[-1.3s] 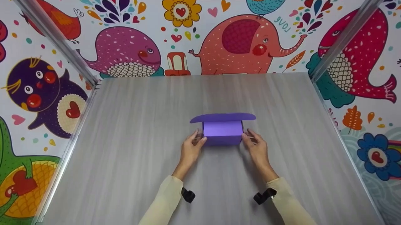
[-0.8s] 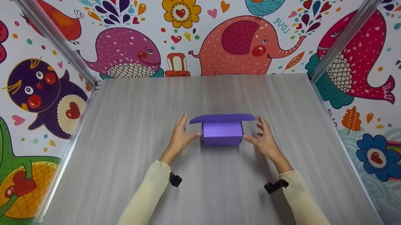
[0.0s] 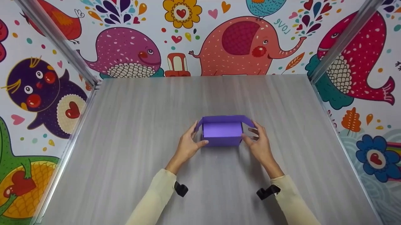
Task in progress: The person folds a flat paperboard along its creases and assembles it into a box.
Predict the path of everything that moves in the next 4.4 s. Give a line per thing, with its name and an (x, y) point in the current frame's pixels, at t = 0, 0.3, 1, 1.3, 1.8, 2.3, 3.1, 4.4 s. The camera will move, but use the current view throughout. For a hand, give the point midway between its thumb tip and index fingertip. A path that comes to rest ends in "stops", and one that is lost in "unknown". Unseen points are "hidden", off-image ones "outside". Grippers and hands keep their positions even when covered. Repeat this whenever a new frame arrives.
left hand: (202, 134) (206, 136) (207, 135) (206, 134) (206, 136) (199, 122) (203, 124) (202, 131)
right hand: (247, 130) (244, 133) (241, 136) (241, 138) (242, 138) (248, 121) (240, 124) (240, 130)

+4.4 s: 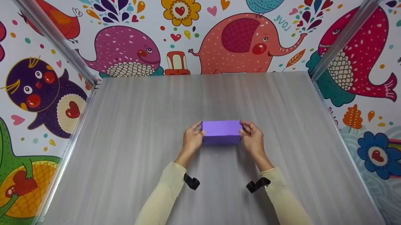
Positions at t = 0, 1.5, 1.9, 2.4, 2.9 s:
left hand: (202, 129) (205, 135) (203, 134) (202, 137) (203, 142)
right hand: (240, 129) (241, 130) (238, 133) (239, 136) (238, 142)

